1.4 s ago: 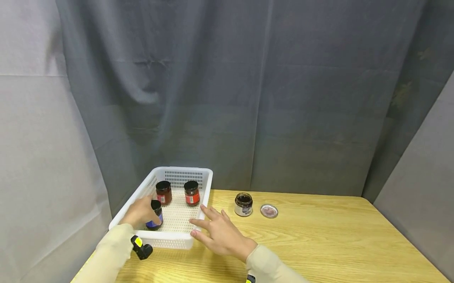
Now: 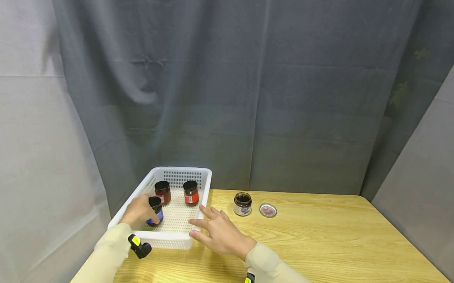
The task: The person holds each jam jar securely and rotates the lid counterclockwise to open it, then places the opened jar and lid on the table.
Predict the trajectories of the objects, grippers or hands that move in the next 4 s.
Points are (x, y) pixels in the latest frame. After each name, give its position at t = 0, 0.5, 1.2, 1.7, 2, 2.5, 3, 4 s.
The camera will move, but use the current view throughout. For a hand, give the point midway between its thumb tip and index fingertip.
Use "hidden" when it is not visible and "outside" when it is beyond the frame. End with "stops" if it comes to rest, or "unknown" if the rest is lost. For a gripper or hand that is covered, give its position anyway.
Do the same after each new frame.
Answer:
blue-labeled jam jar with black lid: (155, 212) (155, 210) (155, 206) (157, 204) (159, 204) (161, 202) (160, 199) (172, 197)
left hand: (164, 212) (164, 210) (165, 205) (166, 202) (168, 201) (172, 201) (171, 199) (183, 199)

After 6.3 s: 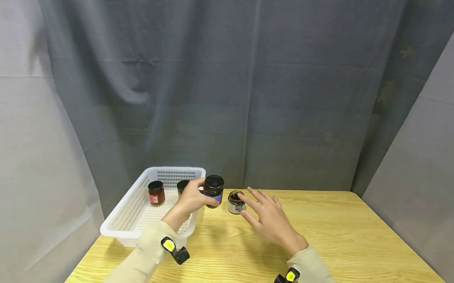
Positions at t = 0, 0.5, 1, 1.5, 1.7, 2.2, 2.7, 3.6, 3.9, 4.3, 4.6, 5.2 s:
blue-labeled jam jar with black lid: (214, 192) (228, 193) (239, 198) (243, 201) (243, 202) (244, 201) (243, 201) (242, 201) (242, 203) stops
left hand: (225, 193) (239, 194) (250, 198) (253, 201) (253, 201) (256, 200) (253, 199) (253, 199) (254, 201) stops
right hand: (246, 201) (260, 193) (271, 188) (266, 186) (263, 186) (254, 183) (243, 190) (244, 190) (244, 193) (242, 195) (242, 197) (243, 193)

